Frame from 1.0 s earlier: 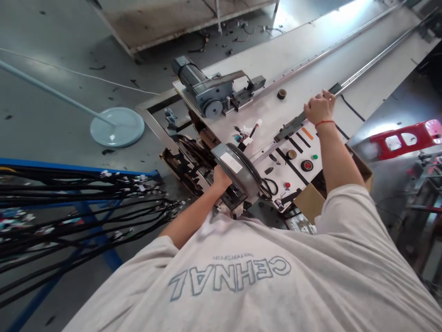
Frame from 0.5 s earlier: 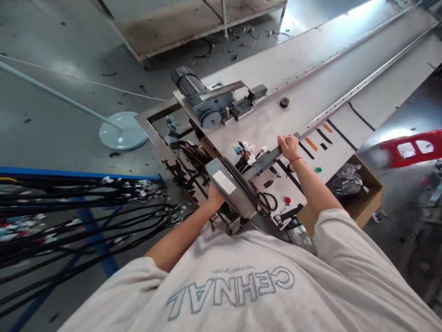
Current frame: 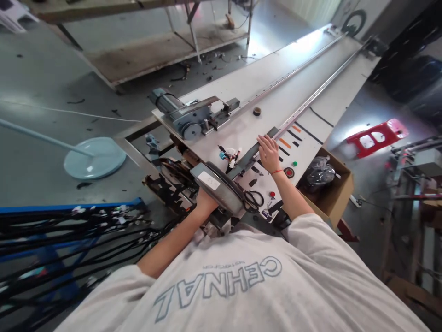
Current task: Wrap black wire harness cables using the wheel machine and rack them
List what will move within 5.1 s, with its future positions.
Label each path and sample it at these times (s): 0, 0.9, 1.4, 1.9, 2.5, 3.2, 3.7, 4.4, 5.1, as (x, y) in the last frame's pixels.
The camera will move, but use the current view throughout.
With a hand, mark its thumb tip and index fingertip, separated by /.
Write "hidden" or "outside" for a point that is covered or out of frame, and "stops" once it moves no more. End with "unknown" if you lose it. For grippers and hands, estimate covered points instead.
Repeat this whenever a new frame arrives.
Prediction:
black wire harness with connectors: (230, 164) (190, 216) (180, 227) (191, 217) (206, 201) (209, 202) (213, 201) (193, 217) (204, 203)
left hand: (218, 191)/(220, 186) (182, 228)/(183, 233) (167, 248)/(168, 253) unknown
right hand: (262, 145)/(257, 142) (290, 168)/(293, 165) (289, 169)/(296, 164) (258, 196)/(262, 186) (281, 188)/(289, 196) stops

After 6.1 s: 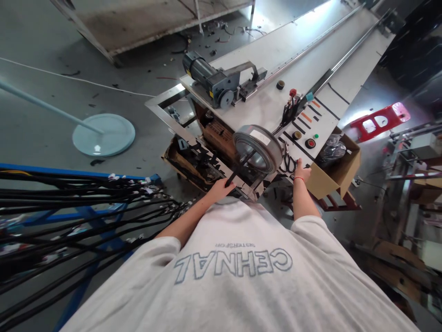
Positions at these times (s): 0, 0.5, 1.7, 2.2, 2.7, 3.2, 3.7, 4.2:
black wire harness with connectors: (235, 175) (242, 166) (237, 170) (242, 166) (243, 161) (242, 149) (238, 147) (237, 157)
black-handled scissors: (287, 161) (287, 161) (287, 161) (287, 161) (285, 160) (284, 158) (275, 188) (289, 188)
left hand: (236, 183)/(232, 187) (238, 170)/(236, 182) (235, 181)/(231, 187) (237, 171)/(239, 175) (242, 157)/(245, 166) (246, 156)/(239, 154) (242, 151)/(234, 145) (236, 158)/(229, 165)
right hand: (300, 159)/(305, 168) (300, 159)/(305, 168) (300, 160)/(305, 169) (299, 146)/(305, 146) (245, 117)/(251, 130) (278, 168)/(285, 163) (277, 177)/(260, 191) (290, 176)/(287, 197)

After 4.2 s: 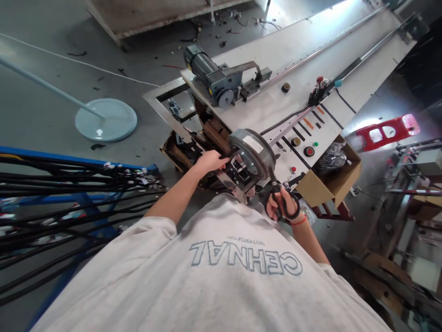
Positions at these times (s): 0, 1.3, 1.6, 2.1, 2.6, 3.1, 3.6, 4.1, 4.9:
black wire harness with connectors: (232, 159) (239, 166) (226, 175) (226, 181) (234, 160) (240, 159) (235, 167) (236, 170) (238, 171)
black-handled scissors: (278, 199) (279, 173) stops
left hand: (230, 159)/(223, 166) (235, 172)/(242, 167) (216, 187)/(224, 183) (224, 194)/(223, 195) (228, 159)/(231, 166) (236, 166)/(234, 173) (237, 175)/(235, 175) (223, 184)/(219, 192) (226, 185)/(222, 187)
right hand: (281, 187)/(275, 207) (301, 148)/(312, 146) (301, 149)/(312, 146) (301, 149)/(312, 146) (246, 174)/(245, 165) (242, 170)/(239, 165) (232, 167)/(230, 153) (297, 168)/(301, 175) (301, 166)/(301, 178)

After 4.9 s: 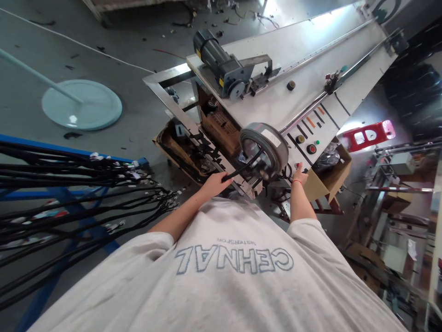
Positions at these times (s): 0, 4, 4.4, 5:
black wire harness with connectors: (245, 166) (227, 162) stops
right hand: (302, 163)/(301, 174) (298, 162)/(298, 169) (294, 160)/(298, 168) (293, 161)/(299, 172)

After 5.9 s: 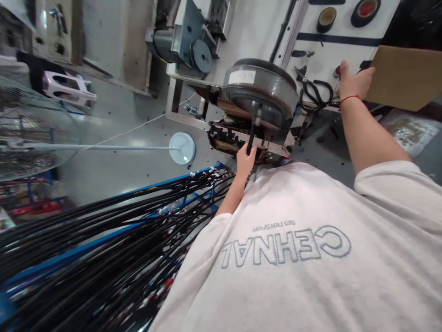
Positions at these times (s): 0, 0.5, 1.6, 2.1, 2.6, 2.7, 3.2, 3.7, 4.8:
black wire harness with connectors: (253, 134) hidden (250, 134) (251, 129) (260, 123) (254, 117) (256, 128) (256, 128) (253, 127)
right hand: (342, 67)/(366, 72) (345, 62)/(362, 73) (343, 68)/(361, 76) (345, 65)/(360, 75) (348, 63)/(358, 75) (352, 61)/(358, 75) (343, 69)/(358, 75) stops

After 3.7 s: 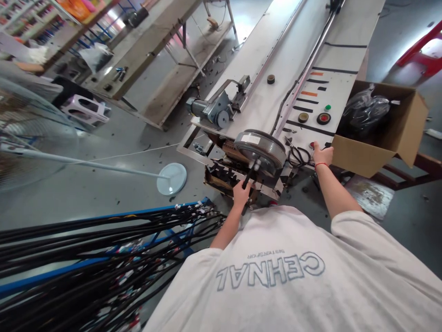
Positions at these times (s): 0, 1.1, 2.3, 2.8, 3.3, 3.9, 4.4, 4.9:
black wire harness with connectors: (251, 172) (248, 170) (250, 170) (252, 169) (268, 130) (278, 122) (276, 105) (277, 114)
left hand: (249, 181)/(249, 187) (242, 193)/(242, 199) (249, 183)/(248, 184) (249, 190)/(250, 190) (253, 175)/(256, 183) (251, 173)/(259, 179) (258, 169)/(257, 175) (257, 162)/(259, 164)
right hand: (314, 143)/(325, 148) (314, 142)/(325, 147) (314, 142)/(325, 147) (314, 142)/(325, 147) (314, 142)/(325, 147) (314, 143)/(328, 145) (244, 126)/(255, 132) (276, 114)/(268, 132)

